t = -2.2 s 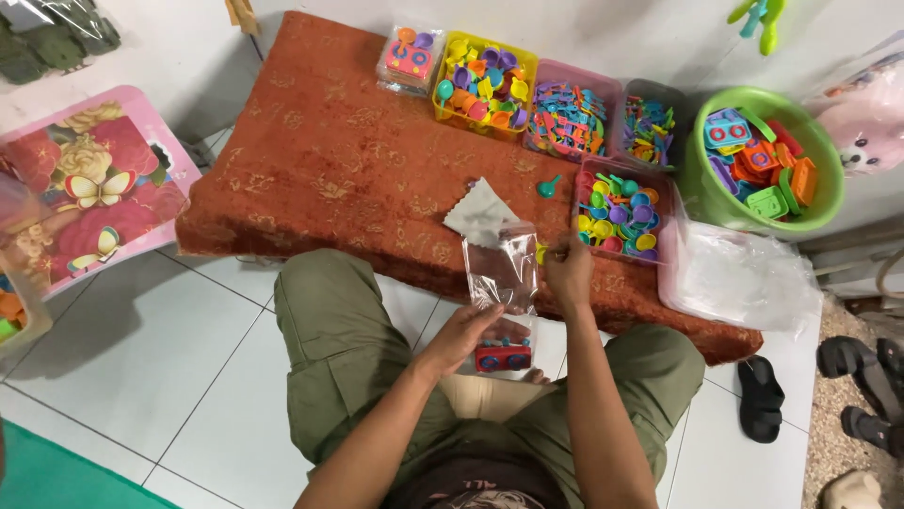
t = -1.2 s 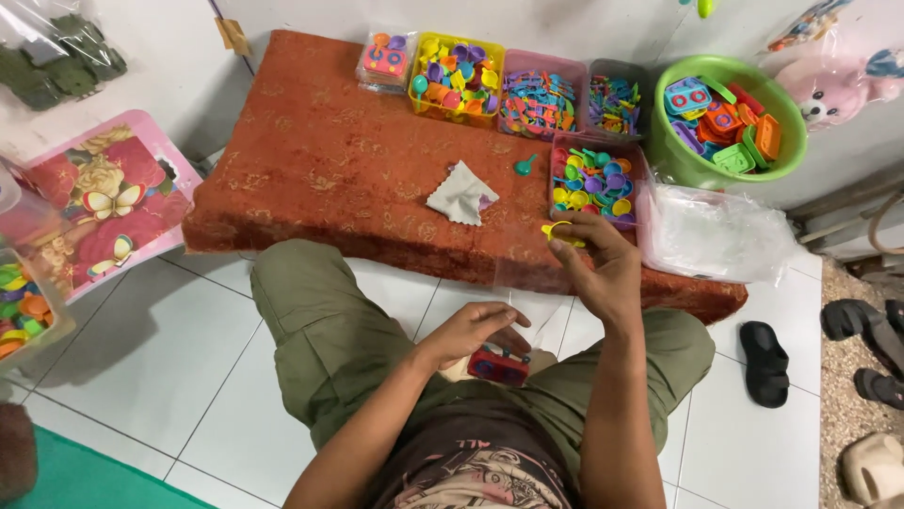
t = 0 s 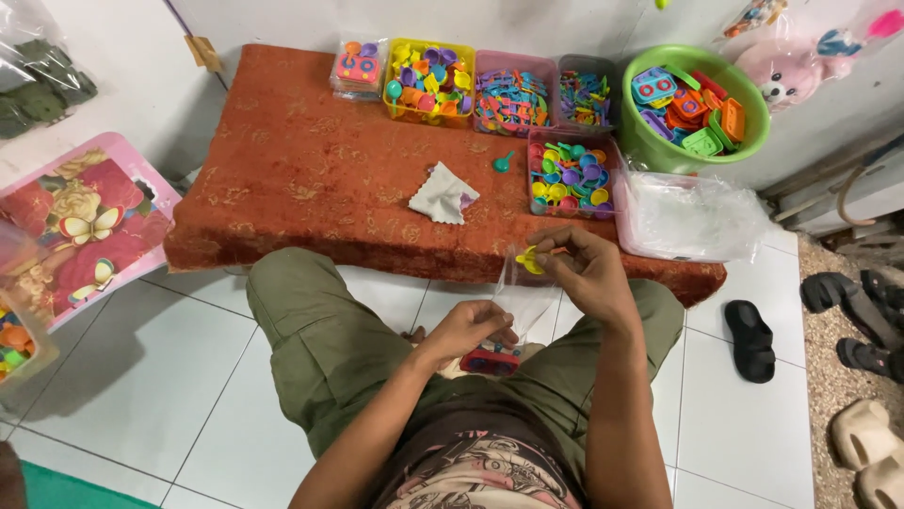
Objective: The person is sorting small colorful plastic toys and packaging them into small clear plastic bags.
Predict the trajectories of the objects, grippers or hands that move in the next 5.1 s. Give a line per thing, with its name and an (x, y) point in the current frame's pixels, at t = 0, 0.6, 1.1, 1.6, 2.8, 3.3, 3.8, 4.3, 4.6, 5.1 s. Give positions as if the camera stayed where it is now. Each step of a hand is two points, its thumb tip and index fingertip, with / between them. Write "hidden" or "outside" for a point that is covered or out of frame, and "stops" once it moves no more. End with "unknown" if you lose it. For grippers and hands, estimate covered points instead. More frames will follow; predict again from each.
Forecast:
clear plastic bag with red toy stove: (508, 318) (500, 303) (498, 296) (506, 297) (508, 275) (487, 254) (460, 234) (466, 236) (486, 249) (506, 274)
yellow toy pot: (531, 260) (526, 261) (512, 274) (514, 274) (492, 304) (472, 283) (457, 272) (464, 274) (479, 286) (492, 310)
teal toy pan: (501, 164) (501, 164) (501, 164) (501, 164) (501, 164) (501, 164) (500, 166) (502, 248) (538, 233) (565, 192)
left hand: (515, 318)/(516, 326) (504, 305)/(506, 315) (502, 305)/(516, 292) (506, 317)/(514, 294) (502, 322)/(502, 304) (476, 284)/(486, 270) (439, 264)/(464, 262) (446, 264)/(466, 260) (470, 279)/(489, 277) (484, 299)/(503, 301)
right hand: (541, 258)/(540, 249) (533, 256)/(535, 249) (539, 252)/(553, 220) (503, 280)/(513, 261) (496, 286)/(501, 269) (531, 236)/(520, 238) (492, 190)/(487, 180) (499, 259)/(497, 256) (545, 234)/(545, 225) (571, 189)/(574, 174)

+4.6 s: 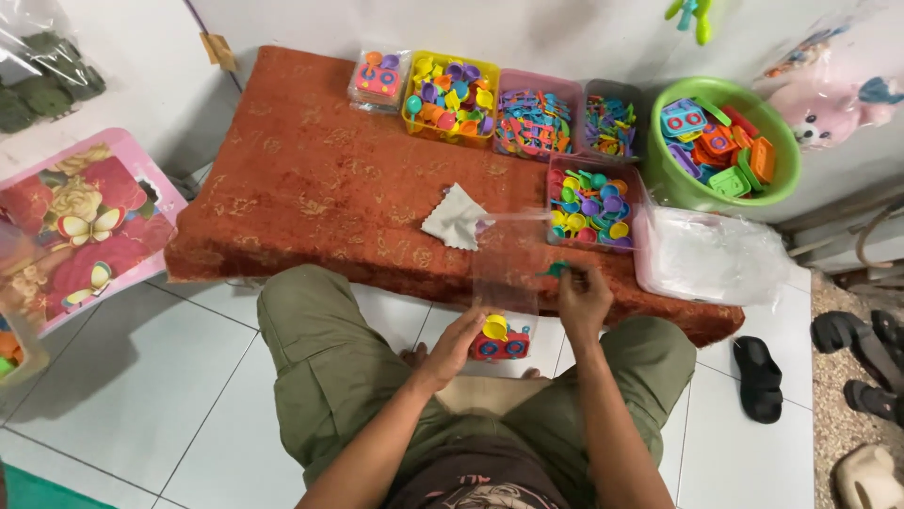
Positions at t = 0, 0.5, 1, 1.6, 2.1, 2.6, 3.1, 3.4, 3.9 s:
clear plastic bag with red toy stove: (504, 288) (524, 316) (525, 321) (527, 328) (524, 321) (524, 314) (517, 317) (518, 316) (527, 317)
yellow toy pot: (494, 327) (506, 352) (507, 352) (508, 350) (510, 351) (510, 345) (502, 339) (505, 337) (517, 343)
teal toy pan: (557, 269) (595, 238) (576, 278) (559, 300) (517, 335) (515, 328) (507, 324) (505, 320) (515, 324)
left hand: (486, 319)/(505, 316) (499, 341)/(518, 343) (499, 339)/(515, 339) (502, 335)/(516, 333) (503, 342)/(518, 333) (503, 350)/(510, 324) (504, 348)/(508, 329) stops
right hand: (563, 271)/(565, 262) (599, 234)/(604, 220) (558, 280)/(569, 252) (556, 291)/(558, 280) (543, 309)/(555, 276) (519, 326)/(522, 315) (508, 343)/(516, 312) (508, 342)/(515, 311) (521, 321)/(525, 311)

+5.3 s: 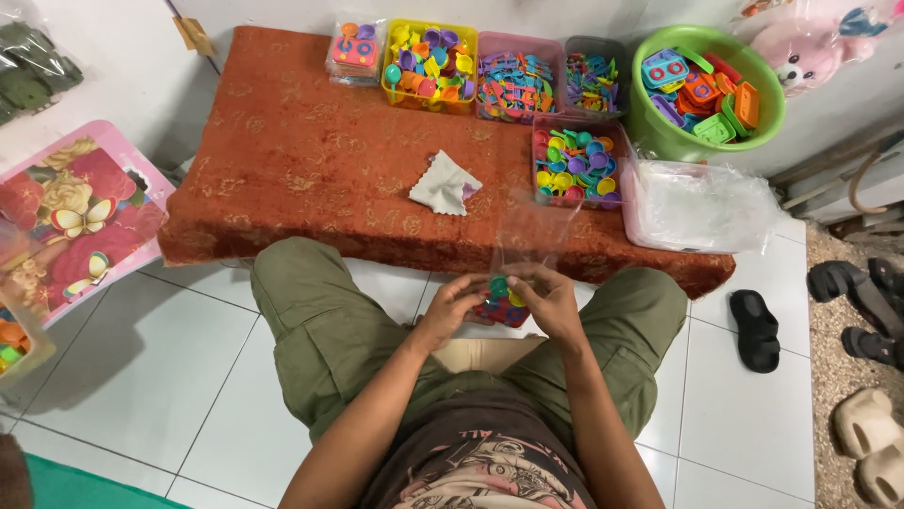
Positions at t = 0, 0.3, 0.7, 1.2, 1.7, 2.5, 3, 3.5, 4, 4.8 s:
clear plastic bag with red toy stove: (518, 269) (513, 266) (515, 272) (498, 263) (493, 264) (506, 261) (507, 267) (501, 265) (503, 269) (495, 260)
yellow toy pot: (517, 296) (516, 288) (517, 301) (506, 290) (500, 283) (507, 286) (506, 291) (499, 292) (509, 293) (507, 292)
teal toy pan: (499, 286) (498, 279) (499, 290) (482, 287) (475, 284) (486, 288) (487, 289) (478, 289) (489, 290) (485, 294)
left hand: (491, 296)/(495, 275) (490, 289)/(492, 269) (495, 295)/(500, 274) (492, 286)/(496, 271) (492, 293)/(488, 275) (492, 286)/(495, 270) (492, 286)/(492, 274) (494, 300)/(491, 282) (485, 283)/(490, 276) (483, 276)/(487, 272)
right hand: (508, 279)/(506, 266) (512, 280)/(515, 260) (512, 288)/(510, 270) (518, 303)/(513, 273) (513, 292)/(515, 273) (522, 280)/(522, 270) (509, 282)/(512, 276) (499, 285)/(505, 277) (510, 281)/(510, 273) (514, 284)/(515, 269)

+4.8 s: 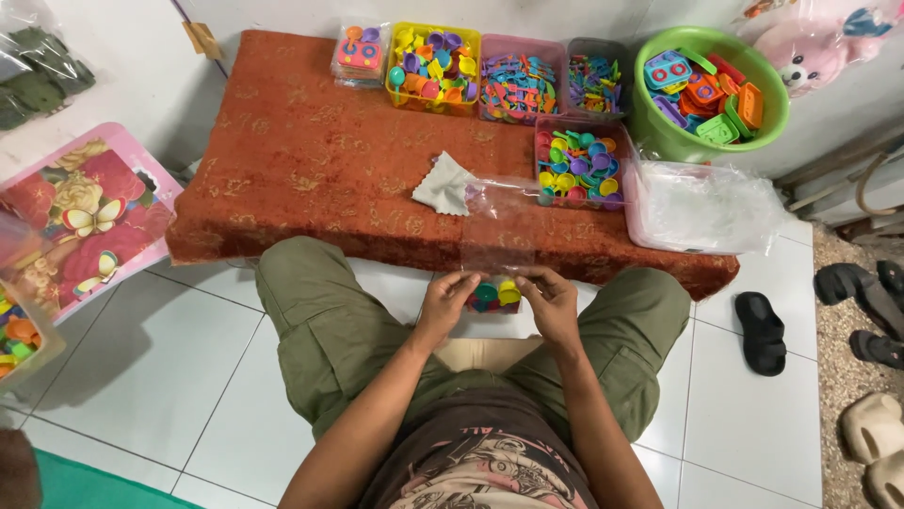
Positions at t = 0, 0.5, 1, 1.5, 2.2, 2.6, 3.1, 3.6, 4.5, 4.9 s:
clear plastic bag with red toy stove: (496, 259) (489, 255) (486, 256) (492, 274) (496, 287) (495, 288) (498, 278) (503, 269) (495, 281) (496, 274)
yellow toy pot: (508, 291) (507, 288) (502, 286) (501, 288) (509, 291) (506, 293) (509, 285) (515, 273) (510, 281) (510, 267)
teal toy pan: (486, 293) (483, 291) (480, 289) (478, 291) (485, 292) (482, 293) (486, 284) (490, 276) (478, 281) (477, 267)
left hand: (484, 275)/(488, 271) (480, 273)/(483, 269) (474, 271)/(476, 264) (479, 274)/(481, 268) (482, 277)/(481, 269) (481, 276)/(478, 270) (480, 277)/(463, 253) (485, 268)/(483, 253) (481, 262)/(478, 246) (491, 290)/(488, 257)
right hand: (516, 283)/(516, 268) (500, 305)/(508, 270) (508, 304)/(511, 264) (500, 303)/(513, 271) (523, 280)/(535, 259) (523, 278)/(529, 266) (523, 277)/(532, 260) (526, 262)/(535, 252) (527, 262)/(537, 249) (531, 242)/(542, 221)

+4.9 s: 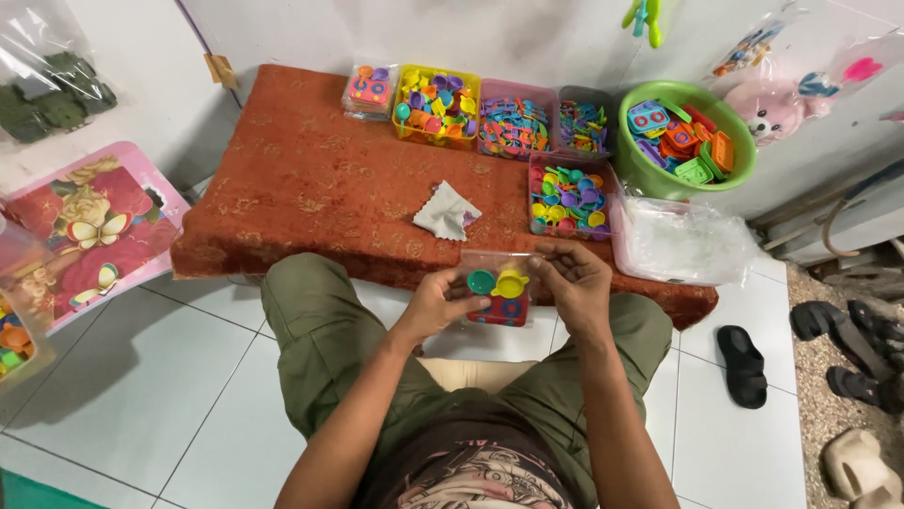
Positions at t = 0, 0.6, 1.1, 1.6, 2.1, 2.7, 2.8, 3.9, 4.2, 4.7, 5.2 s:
clear plastic bag with red toy stove: (497, 288) (478, 241) (361, 83) (373, 69) stops
yellow toy pot: (510, 283) (490, 225) (369, 70) (380, 58) (382, 65) (381, 56) stops
teal toy pan: (480, 281) (461, 228) (343, 72) (361, 53) stops
grey and purple cloth: (446, 212) (446, 212) (446, 212) (446, 212) (446, 212) (446, 212) (446, 212) (479, 194) (464, 158) (478, 146) (496, 147)
purple toy stove: hidden hidden hidden hidden hidden hidden hidden (665, 130) (665, 130) (647, 149) (564, 97)
left hand: (491, 306)/(488, 276) (466, 251)/(455, 235) (350, 93)/(341, 87) (360, 67)/(360, 63) (362, 72)/(361, 74) (385, 92)/(365, 57) (385, 90)/(366, 57) (476, 186)/(472, 189) (453, 166)/(452, 151) (464, 119)/(464, 123) (484, 120)/(489, 128)
right hand: (528, 262)/(539, 244) (501, 250)/(512, 223) (522, 238)/(523, 232) (513, 250)/(518, 231) (496, 262)/(502, 234) (489, 267)/(491, 236) (488, 267)/(489, 236) (520, 223)/(520, 209) (616, 153)/(619, 143) (644, 161)/(654, 156) (572, 112)/(588, 101)

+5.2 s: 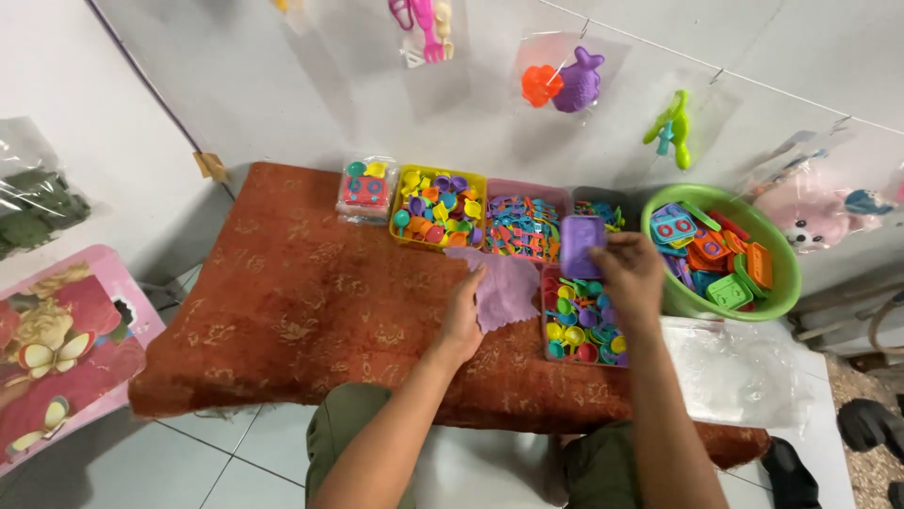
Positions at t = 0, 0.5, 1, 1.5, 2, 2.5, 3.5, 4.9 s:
grey and purple cloth: (501, 288) (516, 318) (570, 276) (559, 277) (539, 272) (551, 273) (525, 294) (513, 299)
purple toy stove: (582, 246) (511, 285) (543, 279) (519, 261) (528, 285) (521, 272) (519, 265) (510, 284)
left hand: (486, 262)/(493, 265) (521, 272)/(517, 280) (539, 312)/(525, 245) (529, 296)/(503, 233) (530, 325)/(527, 241) (520, 282)/(530, 252) (517, 268)/(531, 259) (517, 272)/(533, 250)
right hand: (590, 253)/(608, 241) (532, 263)/(515, 278) (544, 266)/(548, 269) (558, 262)/(553, 272) (529, 293)/(527, 288) (536, 281)/(547, 263) (520, 291)/(520, 283) (515, 297)/(509, 285)

